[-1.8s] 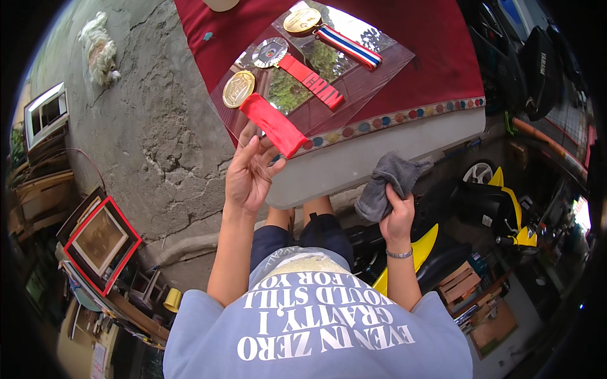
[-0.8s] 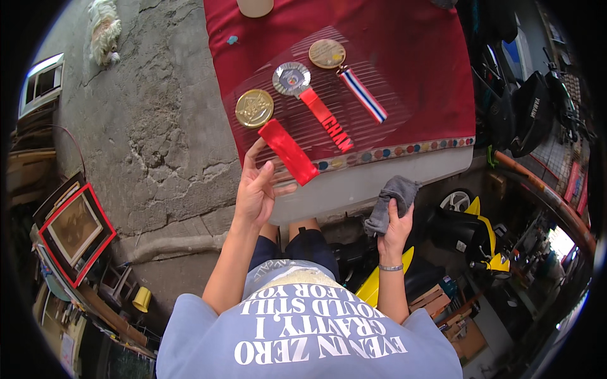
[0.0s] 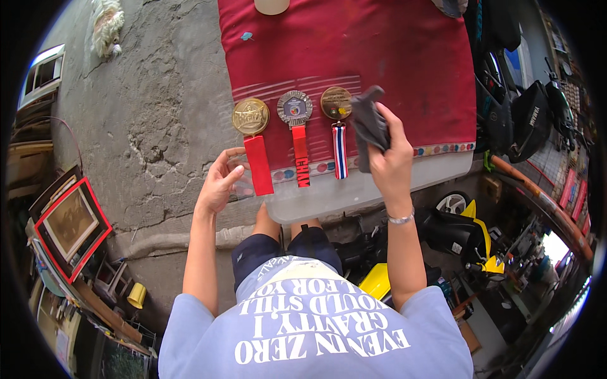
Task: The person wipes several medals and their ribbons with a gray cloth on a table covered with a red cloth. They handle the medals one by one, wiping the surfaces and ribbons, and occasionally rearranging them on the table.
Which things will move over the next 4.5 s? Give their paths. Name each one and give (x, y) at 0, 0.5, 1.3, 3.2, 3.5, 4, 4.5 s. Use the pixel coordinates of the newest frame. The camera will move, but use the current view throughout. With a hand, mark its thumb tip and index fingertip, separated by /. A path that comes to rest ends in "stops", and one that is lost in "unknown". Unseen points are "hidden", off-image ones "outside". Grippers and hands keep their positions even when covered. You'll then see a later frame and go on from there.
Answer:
gray cloth: (368, 125) (323, 194) (271, 145) (326, 263) (294, 145) (272, 164) (241, 161)
clear panel with three ribboned medals: (300, 140) (302, 141) (301, 136) (298, 144) (298, 144) (305, 137) (315, 139)
left hand: (245, 167)/(246, 150) (246, 165)/(251, 161) (245, 167)/(251, 165) (291, 164)/(286, 134) (299, 226)/(298, 212) (228, 187)/(234, 184) (231, 189)/(255, 194)
right hand: (370, 136)/(377, 107) (336, 200)/(331, 179) (291, 161)/(290, 136) (349, 258)/(326, 253) (318, 157)/(309, 138) (298, 187)/(282, 167) (259, 183)/(240, 162)

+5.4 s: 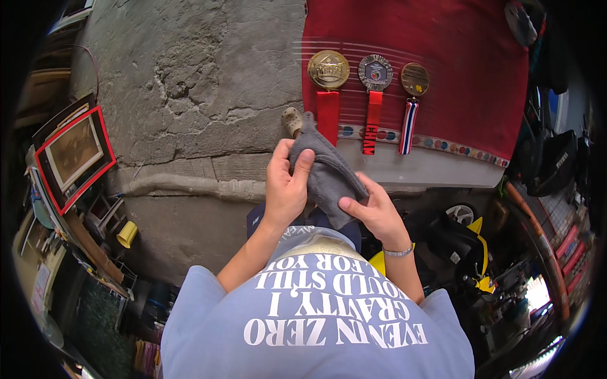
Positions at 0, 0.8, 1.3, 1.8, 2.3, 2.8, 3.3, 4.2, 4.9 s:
gray cloth: (327, 175) (351, 228) (427, 234) (460, 257) (467, 371) (473, 349) (464, 283) (364, 245) (305, 99)
left hand: (311, 152)/(311, 152) (298, 227)/(306, 222) (374, 205)/(388, 206) (432, 221)/(431, 202) (490, 359)/(496, 337) (519, 330)/(517, 326) (463, 280)/(465, 262) (347, 242)/(359, 229) (270, 121)/(293, 121)
right hand: (343, 195)/(339, 176) (370, 264)/(377, 258) (457, 287)/(450, 287) (483, 289)/(501, 274) (465, 378)/(471, 378) (511, 343)/(521, 336) (492, 281)/(487, 266) (367, 253)/(380, 241) (304, 128)/(304, 104)

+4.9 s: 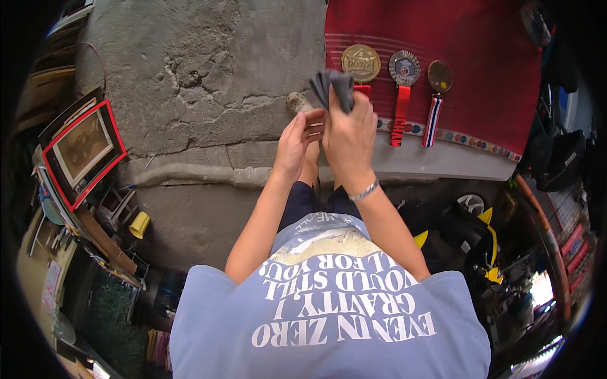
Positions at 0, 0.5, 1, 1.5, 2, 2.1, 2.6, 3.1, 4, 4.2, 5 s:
gray cloth: (334, 91) (334, 89) (326, 73) (332, 93) (327, 96) (331, 60) (331, 46) (326, 153) (326, 127) (319, 187) (379, 86)
left hand: (297, 111)/(319, 111) (294, 103)/(328, 112) (285, 101)/(326, 105) (291, 96)/(332, 106) (285, 89)/(329, 105) (284, 89)/(327, 105) (280, 87)/(327, 108) (277, 85)/(327, 115) (279, 79)/(322, 106) (286, 84)/(323, 116) (298, 94)/(321, 122)
right hand: (333, 119)/(333, 96) (331, 119)/(334, 100) (321, 97)/(326, 79) (316, 103)/(334, 83) (314, 105)/(329, 80) (317, 84)/(331, 60) (316, 74)/(326, 55) (315, 169)/(327, 146) (313, 145)/(324, 127) (308, 198)/(319, 178) (368, 117)/(382, 92)

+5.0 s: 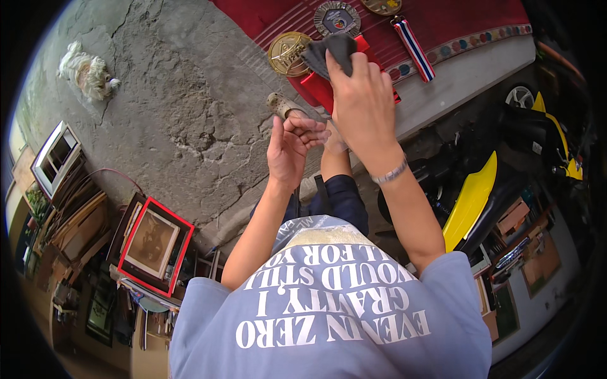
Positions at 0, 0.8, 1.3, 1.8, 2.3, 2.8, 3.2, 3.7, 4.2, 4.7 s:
gray cloth: (330, 56) (379, 125) (359, 98) (364, 27) (376, 32) (391, 55) (421, 117) (411, 82) (423, 86) (426, 118)
clear panel with three ribboned medals: (366, 53) (363, 55) (358, 56) (352, 58) (350, 62) (346, 63) (346, 66) (346, 66) stops
left hand: (270, 118)/(309, 125) (271, 122)/(308, 126) (268, 121)/(305, 127) (269, 123)/(303, 128) (268, 126)/(301, 130) (265, 128)/(299, 131) (265, 131)/(298, 132) stops
right hand: (344, 93)/(337, 60) (377, 146)/(376, 116) (365, 127)/(361, 99) (378, 60)/(371, 32) (391, 72)/(383, 41) (402, 93)/(395, 57) (428, 138)/(418, 109) (411, 94)/(403, 76) (420, 94)/(413, 77) (422, 135)/(420, 106)

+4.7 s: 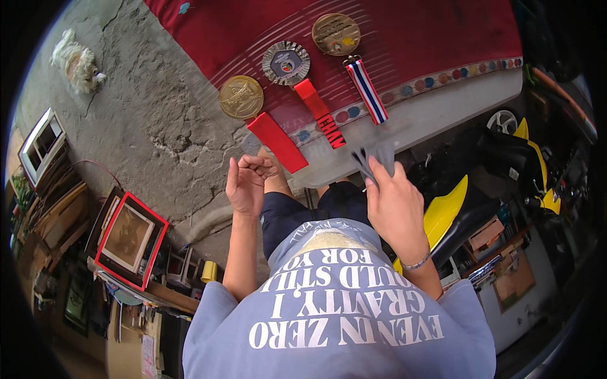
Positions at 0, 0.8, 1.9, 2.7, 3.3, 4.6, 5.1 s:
gray cloth: (375, 161) (382, 22) (433, 108) (295, 34) (278, 40) (347, 0) (427, 92)
clear panel with three ribboned medals: (313, 99) (310, 97) (306, 99) (320, 98) (326, 97) (323, 99) (319, 101)
left hand: (227, 160)/(256, 162) (233, 157)/(256, 161) (247, 158)/(255, 162) (255, 155)/(264, 159) (261, 156)/(270, 160) (257, 156)/(267, 161) (255, 158)/(264, 162)
right hand: (368, 177)/(371, 148) (400, 54)/(385, 29) (437, 132)/(425, 100) (320, 62)/(304, 39) (313, 50)/(308, 45) (383, 14)/(355, 4) (444, 119)/(419, 94)

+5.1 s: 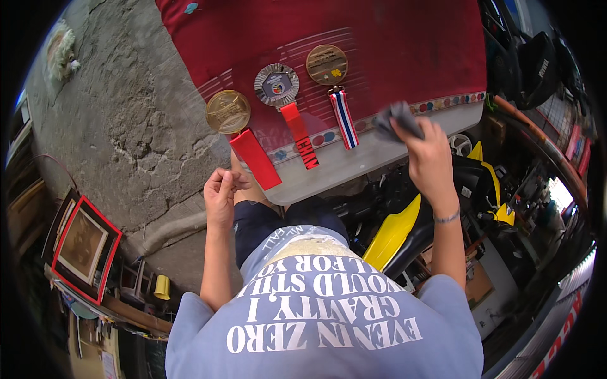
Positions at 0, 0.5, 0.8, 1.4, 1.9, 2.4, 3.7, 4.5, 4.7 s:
gray cloth: (397, 123) (379, 169) (363, 102) (223, 86) (215, 87) (178, 132) (228, 64) (282, 44) (296, 34)
clear panel with three ribboned medals: (294, 121) (294, 120) (298, 118) (304, 117) (316, 116) (319, 112) (318, 118) (293, 121) (293, 121)
left hand: (227, 172)/(235, 176) (227, 172)/(234, 177) (229, 169)/(235, 174) (236, 168)/(243, 172) (244, 166)/(251, 171) (245, 167)/(251, 172) (245, 167)/(250, 171) (224, 84)/(215, 76) (236, 73)/(227, 66)
right hand: (409, 147)/(391, 124) (398, 174)/(379, 156) (381, 127)/(363, 111) (258, 103)/(247, 94) (241, 105)/(246, 104) (206, 138)/(211, 136) (261, 71)/(234, 64) (286, 64)/(273, 46) (295, 56)/(285, 37)

